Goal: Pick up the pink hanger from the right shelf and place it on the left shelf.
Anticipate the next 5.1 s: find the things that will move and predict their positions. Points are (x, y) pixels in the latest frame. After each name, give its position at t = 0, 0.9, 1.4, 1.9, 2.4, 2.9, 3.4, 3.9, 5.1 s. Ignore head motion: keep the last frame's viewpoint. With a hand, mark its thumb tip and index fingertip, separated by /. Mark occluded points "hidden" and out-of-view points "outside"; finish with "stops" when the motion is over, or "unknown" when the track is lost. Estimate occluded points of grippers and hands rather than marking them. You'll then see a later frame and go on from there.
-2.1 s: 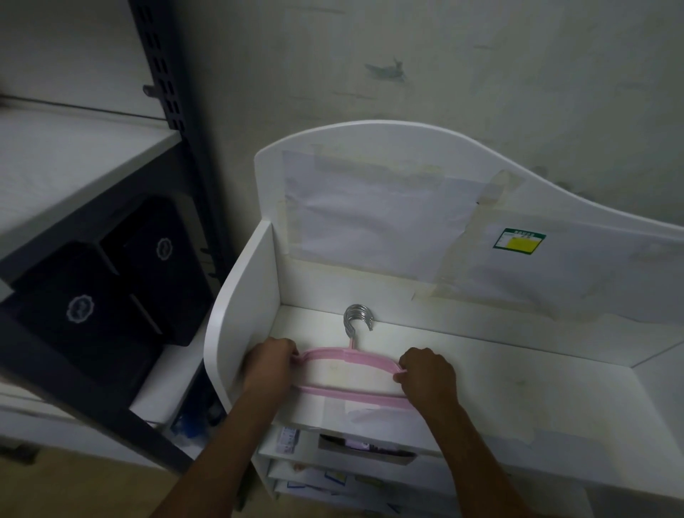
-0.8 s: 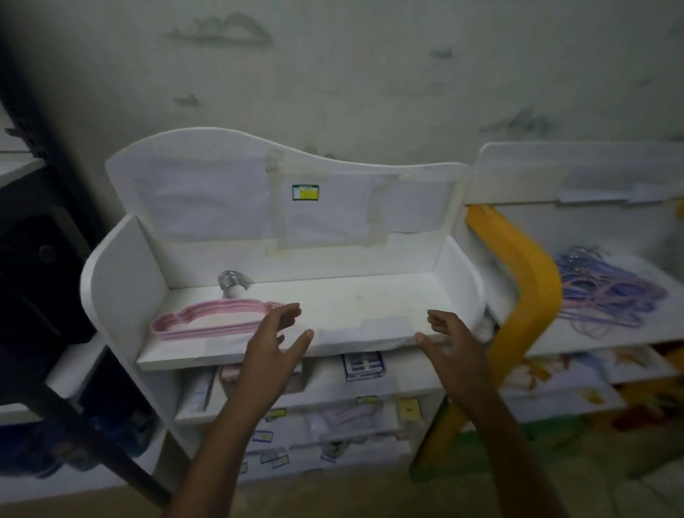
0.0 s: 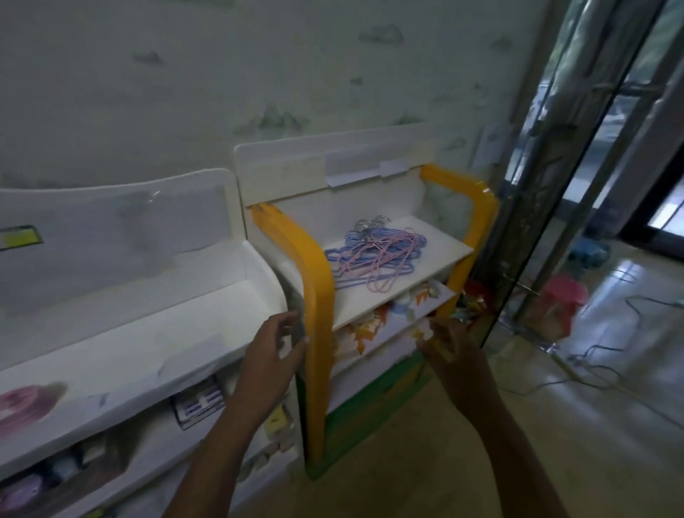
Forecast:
pink hanger: hidden (390, 266) (390, 266) (390, 266) (389, 258) (380, 242) (375, 235) (372, 235) (339, 257)
pink hanger: hidden hidden hidden hidden hidden (401, 250) (390, 259) (396, 252) (378, 269)
left hand: (307, 335)/(298, 313) (384, 266)/(381, 255) (376, 269)/(372, 259) (380, 285)/(375, 284) (375, 275)/(378, 276) (367, 258)/(368, 258) (360, 251)/(366, 248) (359, 250)/(363, 249) (332, 304)/(325, 296)
right hand: (419, 341)/(430, 317) (456, 267)/(460, 257) (436, 250)/(436, 242) (426, 246)/(423, 238) (434, 236)/(432, 228) (427, 230)/(425, 222) (417, 239)/(415, 235) (420, 230)/(422, 229) (410, 235)/(402, 234)

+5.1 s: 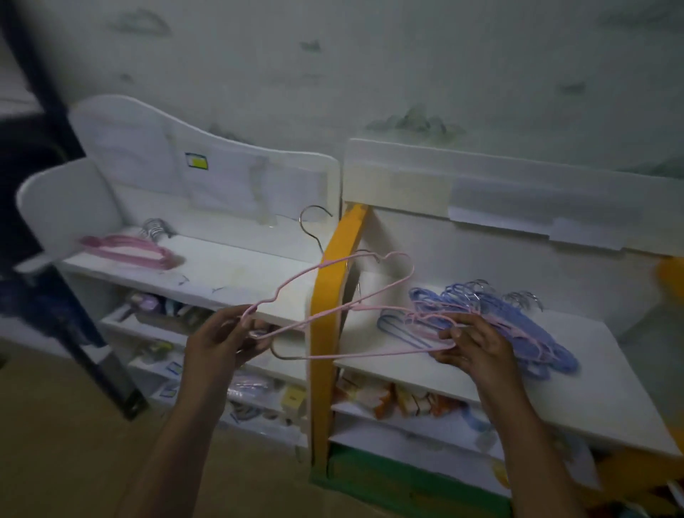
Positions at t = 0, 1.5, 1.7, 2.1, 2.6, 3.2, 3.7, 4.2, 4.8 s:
pink hanger: (329, 289) (55, 224) (78, 220) (97, 212) (94, 198) (108, 213) (118, 236) (131, 249) (135, 254)
pink hanger: (362, 334) (124, 264) (134, 257) (141, 239) (112, 224) (116, 241) (116, 241) (116, 241) hidden
left hand: (249, 323)/(256, 311) outside outside/(1, 259) (17, 241)/(30, 237) (23, 211)/(32, 206) (43, 215)/(53, 212) (62, 224)/(70, 221) (67, 232)/(77, 230) (76, 238)/(91, 232)
right hand: (452, 327)/(448, 319) (182, 246)/(177, 241) (187, 243)/(183, 239) (186, 230)/(186, 227) (155, 227)/(158, 224) (160, 252)/(167, 248) (175, 251)/(174, 248) (166, 248)/(168, 248) (160, 250)/(163, 249)

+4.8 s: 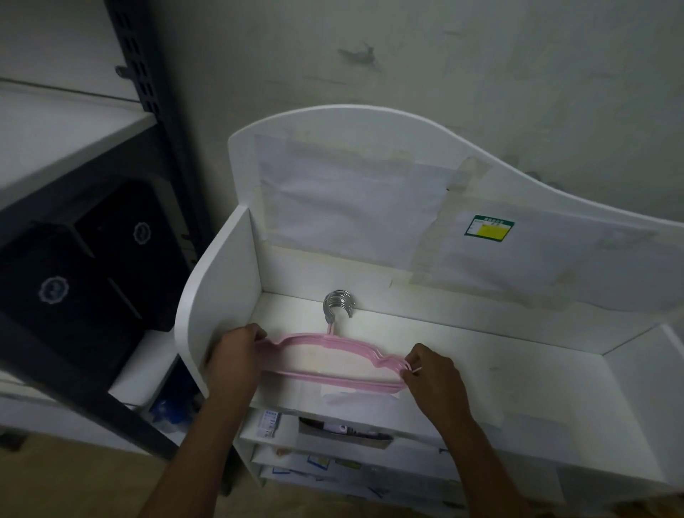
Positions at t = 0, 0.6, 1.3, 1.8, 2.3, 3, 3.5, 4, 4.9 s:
left hand: (247, 353)/(264, 337) (261, 347)/(276, 339) (266, 346)/(275, 343) (267, 343)/(274, 341) (285, 341)/(291, 339) (286, 336)/(287, 336) (298, 336)/(297, 322) (381, 369)/(373, 333) outside
right hand: (402, 369)/(410, 368) (395, 361)/(395, 366) (396, 363)/(393, 362) (393, 360)/(387, 357) (366, 352)/(362, 342) (360, 345)/(366, 339) (367, 343)/(371, 337) (493, 376)/(502, 353) outside

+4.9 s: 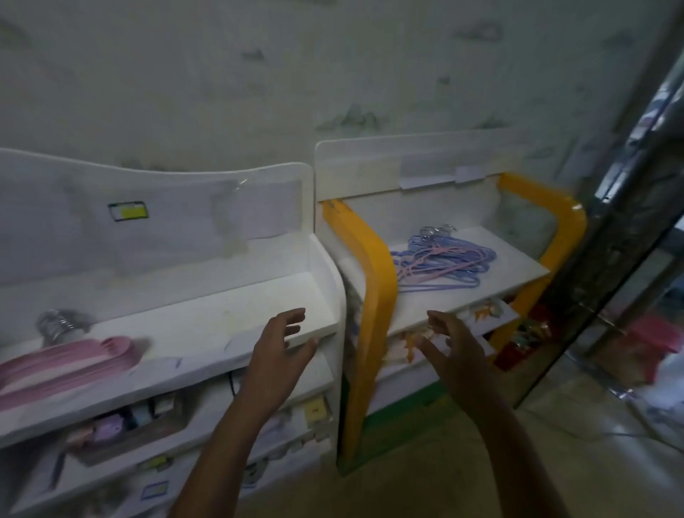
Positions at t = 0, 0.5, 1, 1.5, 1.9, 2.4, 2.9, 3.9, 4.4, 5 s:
pink hanger: (433, 260) (433, 260) (433, 260) (433, 260) (433, 260) (444, 261) (449, 255) (443, 244) (442, 238) (427, 255)
pink hanger: hidden hidden hidden hidden (429, 272) (429, 272) (429, 272) (431, 274) (438, 260) (435, 276)
left hand: (316, 337)/(305, 310) (436, 288)/(433, 266) (446, 261)/(445, 246) (425, 253)/(423, 240) (421, 273)/(415, 265) (423, 264)/(424, 265) (424, 254)/(427, 256) (420, 247)/(423, 246) (419, 244)/(418, 243) (398, 283)/(399, 277)
right hand: (416, 338)/(428, 312) (520, 308)/(530, 293) (516, 268)/(525, 260) (490, 245)/(490, 233) (477, 251)/(475, 240) (487, 256)/(484, 245) (498, 246)/(497, 236) (486, 258)/(487, 254) (494, 241)/(489, 237) (509, 246)/(486, 249)

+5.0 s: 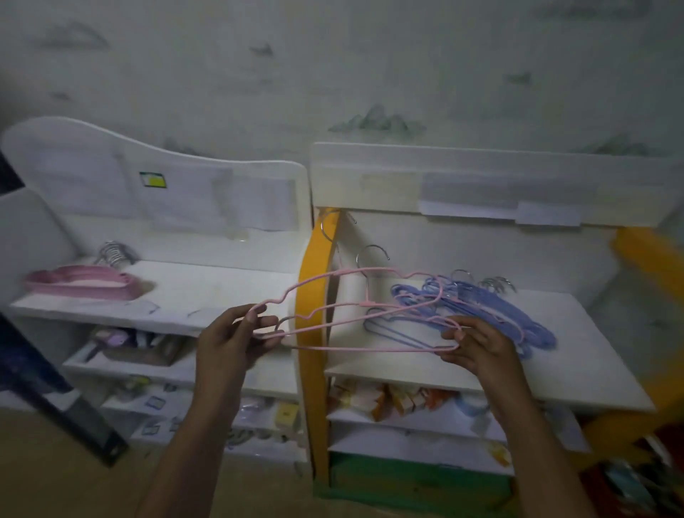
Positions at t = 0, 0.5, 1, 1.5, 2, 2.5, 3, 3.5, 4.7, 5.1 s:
pink hanger: (347, 298) (66, 381) outside outside outside outside (2, 236) (30, 254) (63, 271) hidden
pink hanger: (369, 329) (209, 365) (95, 338) (75, 278) (70, 252) (52, 253) (56, 269) (48, 269) hidden hidden
left hand: (253, 314)/(265, 309) outside outside outside outside outside outside outside (13, 277)/(31, 265) (20, 275)/(46, 266)
right hand: (454, 328)/(450, 321) (283, 362)/(273, 355) (153, 317)/(145, 310) (124, 258)/(120, 253) (118, 236)/(117, 234) (108, 251)/(109, 249) (123, 277)/(123, 272) (132, 274)/(128, 275) (116, 279)/(117, 275) (121, 276)/(122, 275)

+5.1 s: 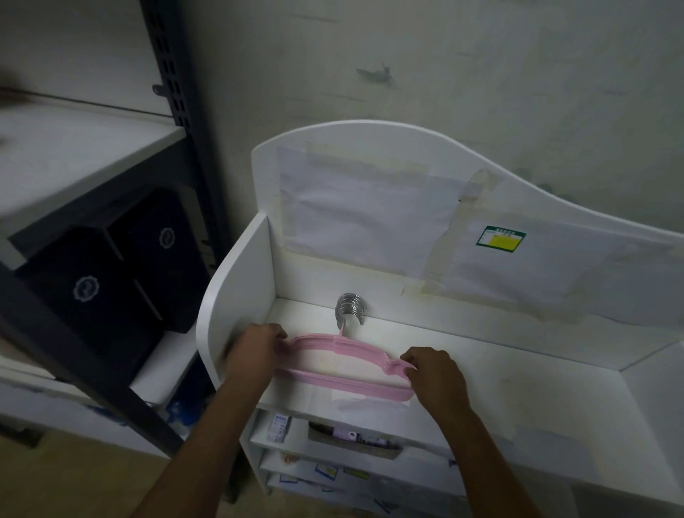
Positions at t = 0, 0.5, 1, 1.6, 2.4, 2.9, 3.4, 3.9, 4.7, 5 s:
left hand: (261, 350)/(284, 333) (273, 345)/(289, 339) (291, 344)/(283, 347) (279, 347)/(282, 347) (310, 335)/(309, 316) (430, 430)/(422, 389) outside outside outside outside
right hand: (408, 368)/(403, 362) (404, 368)/(402, 370) (404, 366)/(398, 364) (401, 370)/(396, 363) (409, 361)/(417, 350) (569, 470)/(583, 439) outside unknown

